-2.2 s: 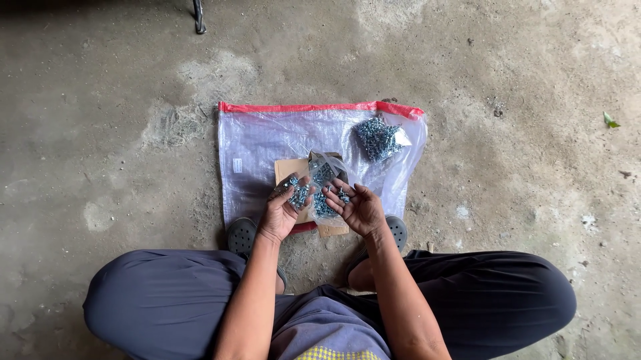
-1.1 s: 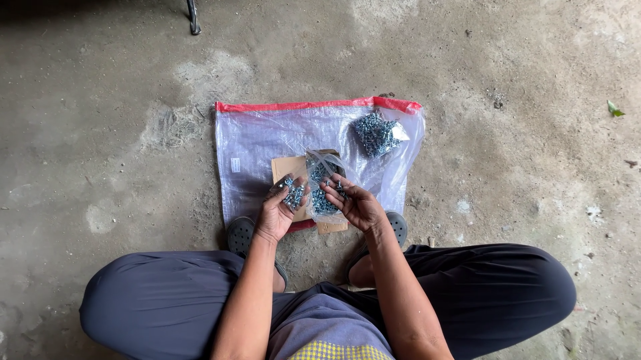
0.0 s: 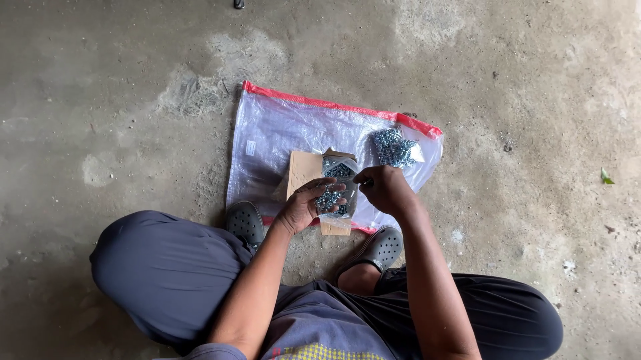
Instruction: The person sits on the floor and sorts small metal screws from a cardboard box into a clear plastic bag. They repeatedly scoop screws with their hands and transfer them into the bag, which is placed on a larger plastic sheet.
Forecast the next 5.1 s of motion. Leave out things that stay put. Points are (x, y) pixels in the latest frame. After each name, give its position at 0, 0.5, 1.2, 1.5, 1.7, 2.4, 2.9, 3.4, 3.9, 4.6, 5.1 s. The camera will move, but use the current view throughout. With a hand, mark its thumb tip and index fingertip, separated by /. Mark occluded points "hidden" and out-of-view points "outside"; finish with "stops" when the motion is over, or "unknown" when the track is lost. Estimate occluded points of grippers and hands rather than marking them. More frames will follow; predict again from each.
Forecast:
small clear plastic bag of screws: (329, 198) (327, 197) (320, 195) (322, 198) (323, 197) (306, 185) (303, 187) (304, 175) (302, 186) stops
small handful of metal screws: (365, 183) (350, 186) hidden hidden hidden hidden hidden hidden hidden hidden hidden
left hand: (327, 187)/(336, 179) (322, 185)/(333, 178) (312, 180)/(326, 176) (317, 180)/(333, 181) (320, 177)/(334, 180) (292, 167)/(312, 168) (289, 169)/(310, 169) (287, 156)/(311, 156) (287, 168)/(310, 169) stops
right hand: (361, 187)/(357, 182) (356, 195)/(348, 179) (368, 178)/(368, 169) (341, 200)/(340, 193) (332, 201)/(330, 192) (333, 203)/(331, 193) (328, 205)/(326, 198) (349, 188)/(340, 185) (322, 209)/(328, 204) (336, 198)/(337, 204) (360, 188)/(340, 188)

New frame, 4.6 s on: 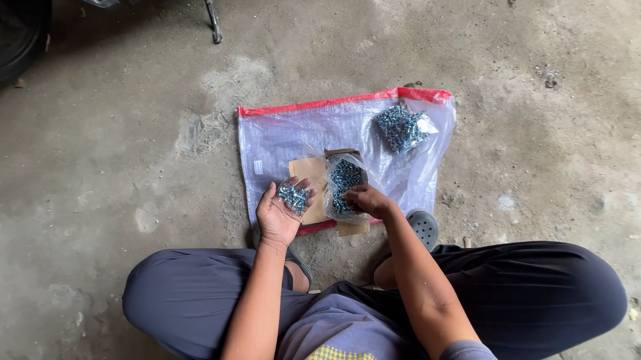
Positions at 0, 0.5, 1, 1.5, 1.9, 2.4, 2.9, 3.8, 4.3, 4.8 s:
small handful of metal screws: hidden (354, 194) (354, 194) (354, 193) (354, 193) hidden hidden (344, 194) (340, 195) (349, 194)
right hand: (345, 195)/(347, 201) (359, 181)/(340, 186) (342, 198)/(342, 194) (348, 203)/(349, 205) (349, 190)/(348, 190) (335, 195)/(340, 196) (337, 198)/(339, 195) (350, 193)/(332, 173) (356, 190)/(327, 175) (369, 186)/(336, 171)

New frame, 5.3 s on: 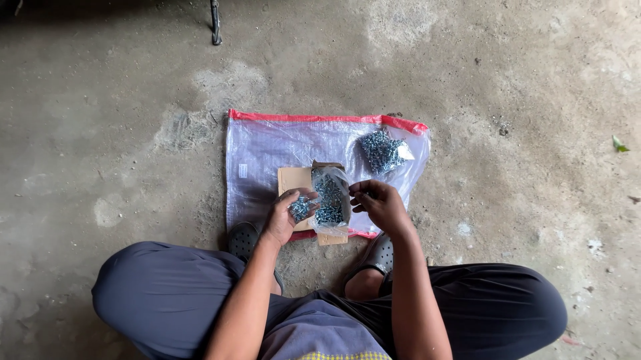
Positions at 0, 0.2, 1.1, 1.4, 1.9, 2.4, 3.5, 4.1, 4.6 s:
small clear plastic bag of screws: (301, 208) (317, 210) (315, 206) (314, 208) (306, 208) (297, 204) stops
small handful of metal screws: (358, 196) (357, 193) (338, 193) hidden hidden hidden hidden hidden hidden
left hand: (299, 192)/(309, 189) (312, 195)/(322, 191) (308, 191)/(322, 187) (306, 192)/(321, 187) (299, 194)/(311, 189) (291, 189)/(303, 187) (286, 189)/(302, 186) stops
right hand: (355, 196)/(352, 189) (353, 194)/(349, 191) (338, 203)/(330, 186) (334, 182)/(346, 157) (343, 202)/(342, 185) (319, 214)/(326, 207) (344, 192)/(344, 204) (326, 211)/(325, 205) (323, 220)/(325, 214)

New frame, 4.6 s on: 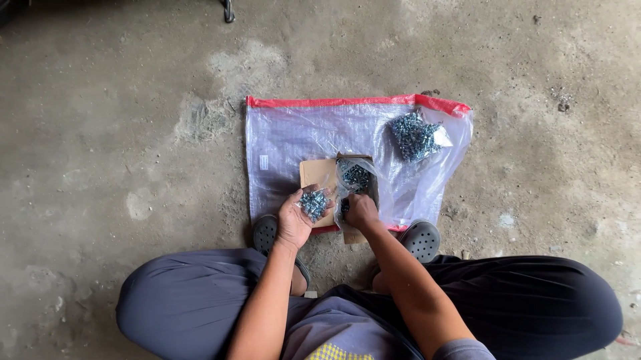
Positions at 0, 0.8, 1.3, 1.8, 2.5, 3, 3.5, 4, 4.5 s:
small handful of metal screws: hidden (370, 211) (367, 207) (366, 205) (364, 203) (363, 203) (365, 202) (369, 200) (395, 190)
left hand: (301, 190)/(317, 185) (305, 195)/(323, 190) (299, 197)/(317, 191) (301, 197)/(319, 191) (302, 195)/(320, 189) (303, 194)/(321, 189) (305, 193)/(322, 188) (307, 193)/(324, 188) (317, 195)/(329, 189)
right hand: (347, 211)/(349, 204) (379, 201)/(362, 196) (370, 202)/(360, 188) (372, 203)/(360, 186) (371, 204)/(358, 184) (370, 213)/(355, 183) (364, 212)/(360, 180) (387, 193)/(365, 181) (391, 197)/(388, 181)

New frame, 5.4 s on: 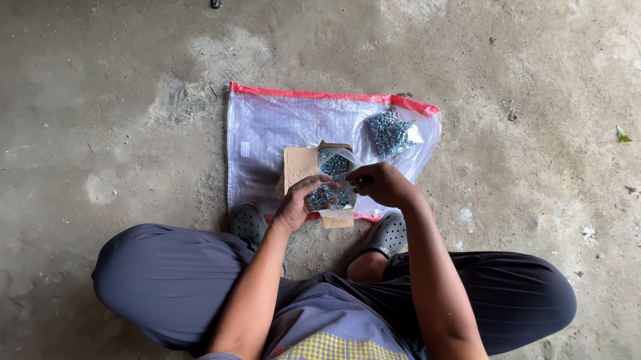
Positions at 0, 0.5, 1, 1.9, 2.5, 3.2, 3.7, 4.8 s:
small clear plastic bag of screws: (324, 195) (327, 196) (320, 194) (308, 184) (304, 184) (305, 182) (302, 187) (301, 186)
left hand: (319, 182)/(330, 177) (318, 182)/(330, 178) (311, 178)/(327, 174) (311, 179)/(316, 167) (304, 174)/(307, 167) (300, 169)/(306, 164) (297, 175)/(303, 169) (294, 174)/(302, 169)
right hand: (357, 188)/(347, 178) (352, 190)/(344, 180) (341, 176)/(342, 160) (353, 161)/(352, 159) (328, 200)/(329, 196) (351, 189)/(343, 185) (369, 179)/(344, 168) (332, 190)/(335, 195)

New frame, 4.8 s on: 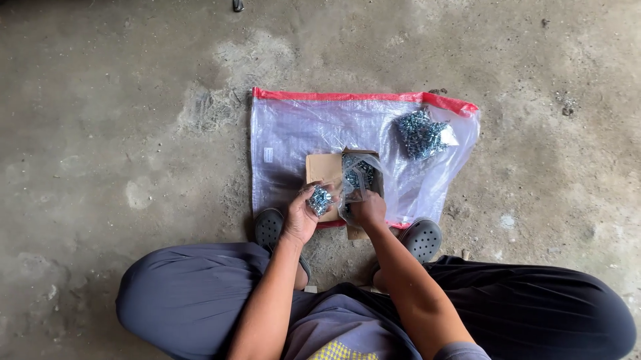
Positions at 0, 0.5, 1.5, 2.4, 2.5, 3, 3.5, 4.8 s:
small handful of metal screws: hidden (397, 190) (371, 193) hidden hidden hidden hidden hidden
right hand: (355, 197)/(358, 202) (400, 187)/(395, 183) (370, 196)/(362, 191) (358, 201)/(361, 173) (355, 193)/(358, 172) (347, 199)/(348, 194) (349, 197)/(357, 199) (385, 190)/(365, 181)

